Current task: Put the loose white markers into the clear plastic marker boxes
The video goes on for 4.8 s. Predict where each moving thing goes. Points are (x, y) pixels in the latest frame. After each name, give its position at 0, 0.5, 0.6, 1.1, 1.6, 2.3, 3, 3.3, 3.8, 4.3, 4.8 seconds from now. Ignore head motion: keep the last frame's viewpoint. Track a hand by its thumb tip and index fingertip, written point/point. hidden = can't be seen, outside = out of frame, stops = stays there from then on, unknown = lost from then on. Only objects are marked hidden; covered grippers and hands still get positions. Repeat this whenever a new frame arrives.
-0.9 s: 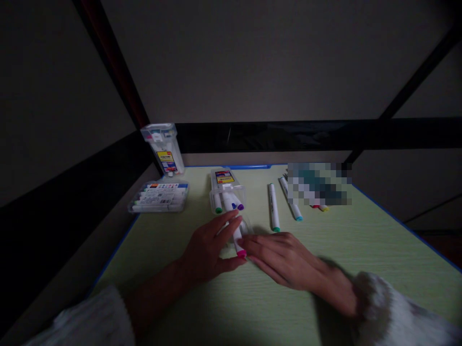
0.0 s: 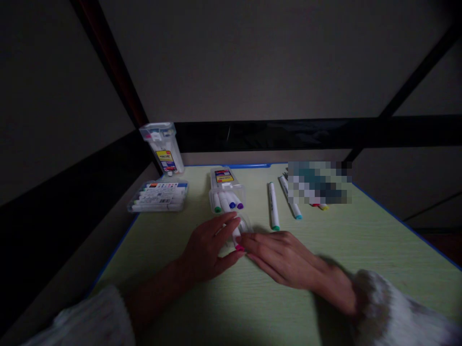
white marker with pink cap: (235, 231) (236, 231) (234, 228) (232, 222) (232, 221) (231, 219) (230, 216) (227, 213) (226, 209) (225, 205) (225, 203)
left hand: (240, 250)/(241, 222) (240, 251)/(243, 223) (238, 247)/(243, 224) (233, 242)/(242, 225) (234, 241)/(241, 226) unknown

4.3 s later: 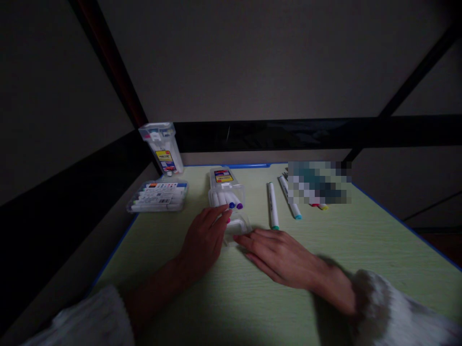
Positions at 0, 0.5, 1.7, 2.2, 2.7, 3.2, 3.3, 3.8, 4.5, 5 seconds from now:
left hand: (224, 225)/(234, 214) (220, 226)/(236, 214) (222, 225)/(234, 210) (221, 225)/(231, 213) (222, 225)/(230, 208) (223, 225)/(228, 205) stops

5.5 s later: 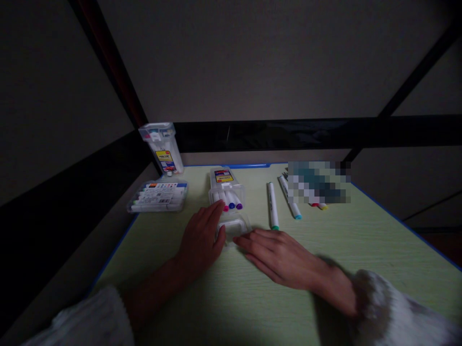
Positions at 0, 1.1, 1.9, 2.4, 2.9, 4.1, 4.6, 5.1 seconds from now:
left hand: (221, 225)/(227, 205) (224, 229)/(233, 221) (224, 229)/(233, 222) (224, 230)/(233, 225) (223, 230)/(232, 226) (224, 231)/(232, 228) stops
right hand: (248, 256)/(233, 245) (248, 255)/(234, 243) (262, 244)/(252, 242) (269, 225)/(260, 224) (268, 222)/(262, 218) (272, 225)/(265, 218) (274, 226)/(266, 219) (275, 228)/(264, 218)

